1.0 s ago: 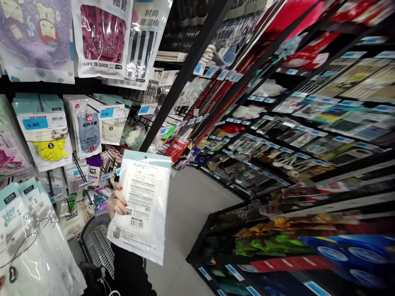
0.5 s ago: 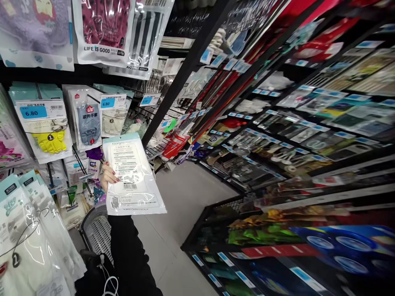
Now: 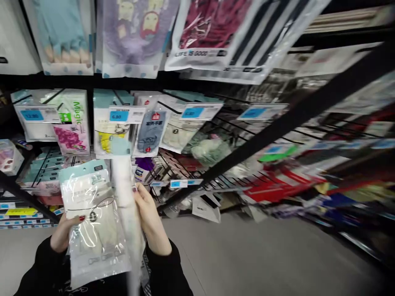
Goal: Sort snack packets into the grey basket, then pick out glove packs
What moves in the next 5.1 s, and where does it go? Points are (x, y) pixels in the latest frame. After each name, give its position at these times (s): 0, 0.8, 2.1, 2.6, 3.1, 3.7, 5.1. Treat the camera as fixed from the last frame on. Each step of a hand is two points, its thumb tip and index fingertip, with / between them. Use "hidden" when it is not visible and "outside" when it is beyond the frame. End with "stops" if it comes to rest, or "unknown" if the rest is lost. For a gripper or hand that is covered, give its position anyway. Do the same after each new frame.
stack of white glove packs: (96, 224) hidden (60, 217) (105, 221) (101, 229) (98, 232) (62, 221)
white glove pack with teal top: hidden (94, 224) (159, 199) hidden hidden hidden hidden
white glove pack with teal top: hidden hidden hidden hidden hidden (99, 227) (175, 205)
right hand: (132, 186)/(131, 191) (103, 212)/(111, 200) (129, 182)/(120, 184) unknown

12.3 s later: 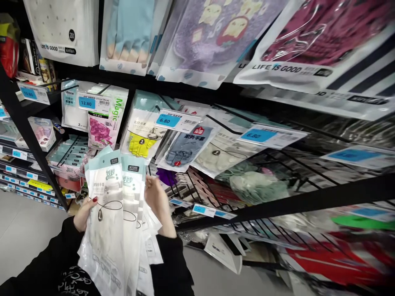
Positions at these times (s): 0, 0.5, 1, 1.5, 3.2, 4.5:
stack of white glove packs: (118, 224) (95, 208) (82, 205) (74, 208) (112, 216) (107, 227)
white glove pack with teal top: hidden (113, 218) (161, 198) (198, 229) hidden hidden
left hand: (98, 198)/(99, 197) (93, 196)/(98, 196) (73, 190)/(73, 188) (65, 190)/(67, 189) (97, 194)/(97, 192) (105, 219)/(107, 210)
right hand: (159, 175)/(148, 175) (134, 199)/(133, 205) (187, 202)/(189, 200) (190, 201)/(178, 197) unknown

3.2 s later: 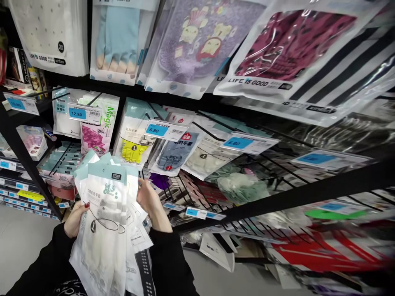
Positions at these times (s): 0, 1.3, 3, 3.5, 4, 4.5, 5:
stack of white glove packs: (106, 226) (101, 239) hidden (79, 217) (101, 231) (98, 222) (99, 232)
white glove pack with teal top: hidden (107, 239) (207, 244) (159, 212) (131, 224) hidden hidden
white glove pack with teal top: hidden hidden hidden hidden hidden (100, 233) (103, 243)
left hand: (90, 204)/(90, 202) (98, 231)/(101, 221) unknown

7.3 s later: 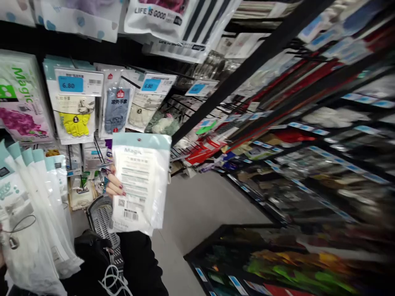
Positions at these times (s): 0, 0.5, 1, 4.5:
stack of white glove packs: hidden (66, 221) (59, 225) (65, 215)

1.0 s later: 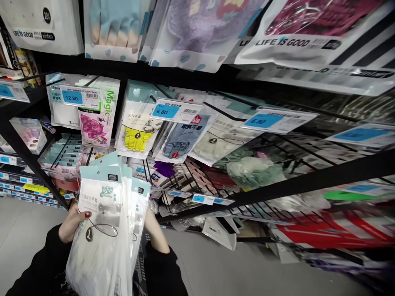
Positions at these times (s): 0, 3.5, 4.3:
stack of white glove packs: (104, 229) (109, 221) (108, 230)
left hand: (92, 212)/(92, 208) (101, 215)/(104, 198) (87, 208)/(96, 203)

